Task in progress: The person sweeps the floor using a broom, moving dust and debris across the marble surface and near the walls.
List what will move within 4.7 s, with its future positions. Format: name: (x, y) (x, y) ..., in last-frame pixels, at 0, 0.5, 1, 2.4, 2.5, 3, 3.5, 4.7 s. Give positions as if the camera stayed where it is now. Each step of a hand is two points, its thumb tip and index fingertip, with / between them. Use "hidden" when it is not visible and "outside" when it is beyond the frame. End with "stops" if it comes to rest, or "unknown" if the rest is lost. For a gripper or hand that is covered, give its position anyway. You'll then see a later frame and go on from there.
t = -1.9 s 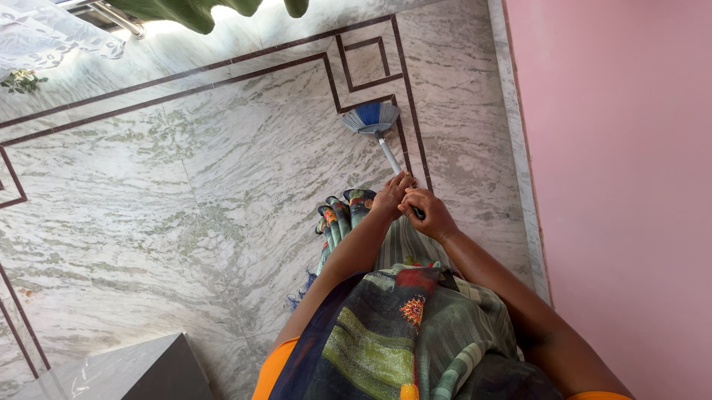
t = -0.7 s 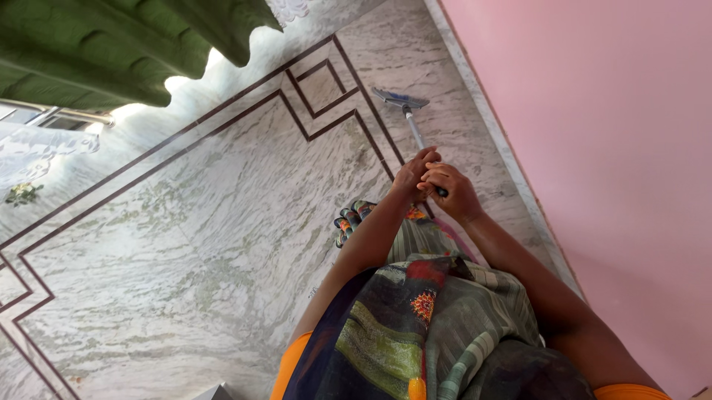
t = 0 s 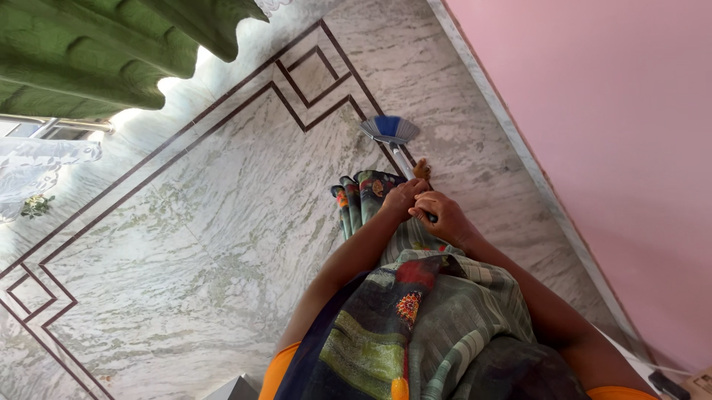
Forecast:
broom with blue and grey bristles: (397, 153) (457, 109) (497, 86) (473, 59) (459, 71) (429, 120) (401, 160) (376, 164)
left hand: (424, 203)/(427, 188) (462, 173)/(472, 160) (480, 149)/(486, 140) (478, 120)/(479, 116) (469, 126)/(472, 123) (438, 170)/(440, 163) (428, 202)/(428, 197) (399, 198)/(397, 190)
right hand: (411, 213)/(417, 209) (452, 180)/(464, 180) (465, 128)/(477, 135) (467, 106)/(474, 113) (464, 112)/(468, 117) (430, 161)/(437, 163) (429, 199)/(429, 200) (383, 208)/(389, 205)

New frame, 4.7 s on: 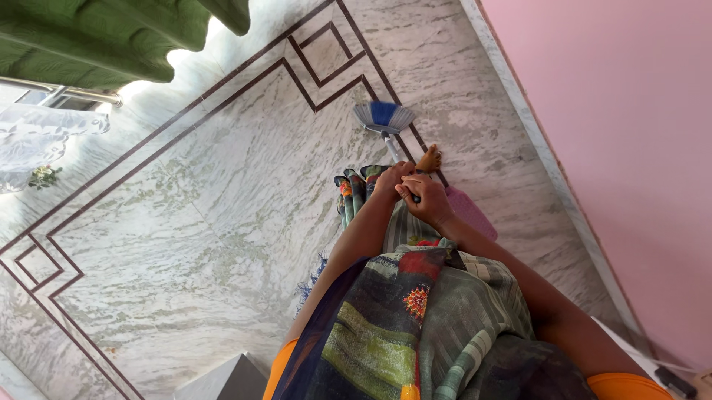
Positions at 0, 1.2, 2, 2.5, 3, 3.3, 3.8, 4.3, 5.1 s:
broom with blue and grey bristles: (390, 144) (347, 169) (379, 175) (423, 152) (457, 172) (496, 155) (531, 118) (535, 135) (587, 167)
left hand: (412, 181)/(410, 173) (378, 201)/(375, 195) (423, 220)/(414, 213) (444, 198)/(449, 185) (478, 204)/(481, 188) (507, 197)/(512, 184) (518, 158)/(522, 150) (516, 194)/(523, 188) (559, 219)/(564, 214)
right hand: (398, 188)/(403, 186) (357, 221)/(367, 218) (405, 255)/(417, 249) (440, 217)/(449, 214) (482, 216)/(494, 218) (524, 218)/(531, 219) (528, 169)/(540, 170) (537, 193)/(545, 196) (584, 205)/(589, 211)

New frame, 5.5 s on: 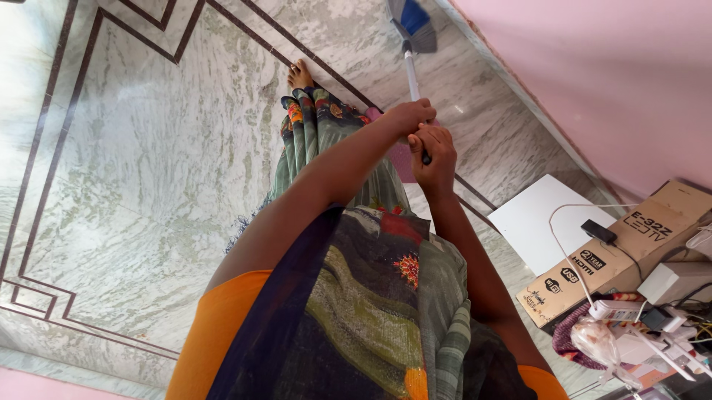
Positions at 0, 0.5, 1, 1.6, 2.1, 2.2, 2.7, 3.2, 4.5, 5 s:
broom with blue and grey bristles: (409, 67) (421, 65) (408, 62) (431, 39) (400, 39) (400, 36) (347, 83) (366, 20) outside outside
left hand: (422, 133)/(427, 123) (444, 133)/(443, 124) (432, 128)/(430, 120) (436, 122)/(435, 112) (422, 113)/(422, 104) (421, 107)/(421, 96) (383, 138)/(387, 127) (406, 87)/(409, 77) (363, 61)/(366, 50) (371, 50)/(366, 41)
right hand: (410, 135)/(415, 139) (421, 148)/(429, 154) (412, 143)/(419, 149) (396, 144)/(413, 147) (380, 136)/(396, 139) (377, 123)/(392, 125) (360, 143)/(367, 144) (361, 104)/(374, 105) (306, 43)/(317, 56) (298, 37)/(314, 56)

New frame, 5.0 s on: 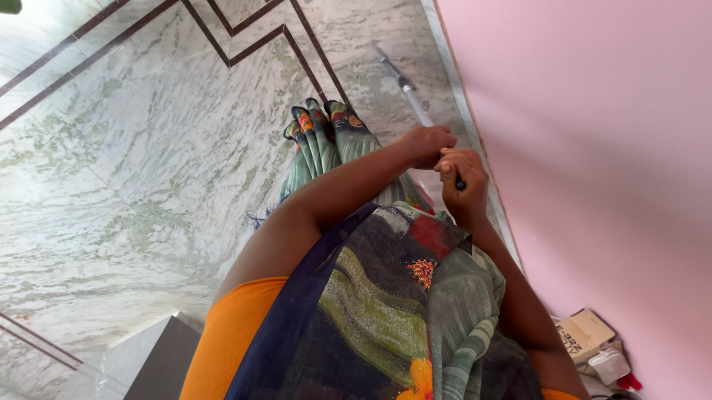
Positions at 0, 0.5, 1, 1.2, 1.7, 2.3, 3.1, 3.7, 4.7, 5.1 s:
broom with blue and grey bristles: (414, 102) (399, 65) (386, 86) (419, 81) (394, 85) (389, 63) (346, 109) (371, 166) (403, 192) (476, 195)
left hand: (446, 160)/(443, 151) (425, 126)/(427, 118) (426, 147)/(425, 138) (443, 146)/(445, 134) (409, 142)/(415, 135) (421, 128)/(420, 117) (387, 150)/(389, 136) (413, 201)/(412, 188) (433, 233)/(432, 223) (470, 241)/(475, 233)
right hand: (445, 160)/(442, 171) (422, 117)/(420, 126) (428, 139)/(424, 152) (436, 139)/(437, 147) (408, 132)/(410, 139) (408, 131)/(412, 136) (371, 156)/(375, 156) (409, 222)/(410, 219) (438, 258)/(440, 261) (477, 259)/(477, 260)

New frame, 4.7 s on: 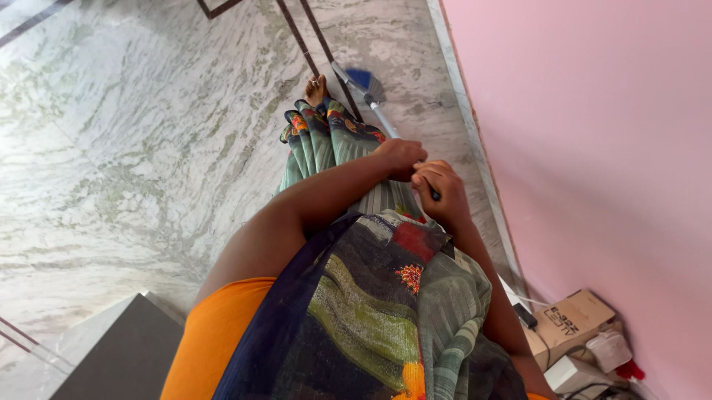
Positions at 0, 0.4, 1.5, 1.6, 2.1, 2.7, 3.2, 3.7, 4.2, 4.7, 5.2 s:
broom with blue and grey bristles: (379, 114) (462, 124) (437, 124) (452, 118) (399, 113) (360, 119) (323, 109) (275, 167) (265, 197) (259, 109) (249, 174)
left hand: (415, 173)/(414, 164) (457, 188)/(462, 180) (454, 194)/(448, 185) (458, 184)/(460, 176) (402, 170)/(408, 164) (414, 166)/(407, 161) (361, 153)/(366, 142) (324, 190)/(325, 184) (333, 216)/(330, 205) (322, 138)/(322, 135) (314, 190)/(311, 177)
right hand: (415, 176)/(417, 184) (460, 183)/(461, 188) (469, 188)/(460, 197) (468, 180)/(462, 186) (408, 167)/(408, 171) (409, 176)/(411, 190) (337, 162)/(342, 165) (283, 223)/(291, 221) (291, 264)/(303, 264) (279, 180)/(290, 178) (270, 223)/(277, 219)

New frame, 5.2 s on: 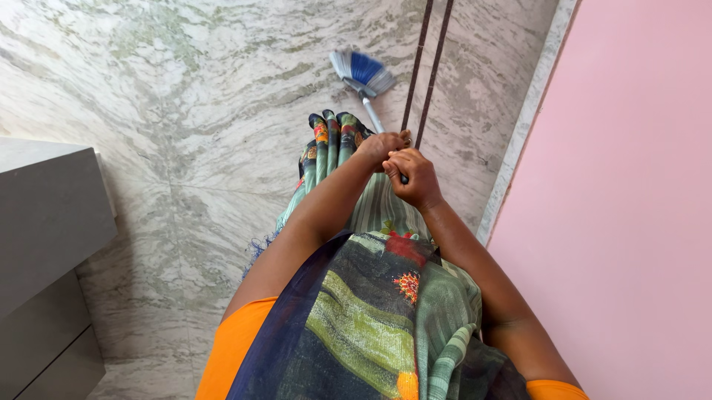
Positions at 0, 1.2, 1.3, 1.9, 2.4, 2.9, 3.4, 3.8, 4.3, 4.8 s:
broom with blue and grey bristles: (369, 109) (433, 121) (421, 126) (333, 152) (346, 127) (325, 106) (300, 160) (355, 137) (324, 168) (323, 120)
left hand: (395, 162)/(399, 150) (430, 178)/(434, 176) (420, 182)/(425, 180) (365, 194)/(366, 188) (393, 175)/(393, 167) (360, 157)/(363, 151) (361, 197)/(354, 191) (388, 192)/(393, 183) (374, 203)/(368, 199) (368, 171)/(371, 161)
right hand: (384, 163)/(388, 164) (433, 180)/(436, 181) (420, 184)/(424, 188) (355, 198)/(356, 200) (373, 198)/(377, 204) (335, 185)/(342, 183) (346, 218)/(350, 221) (362, 224)/(368, 222) (358, 224)/(358, 226) (341, 202)/(348, 202)

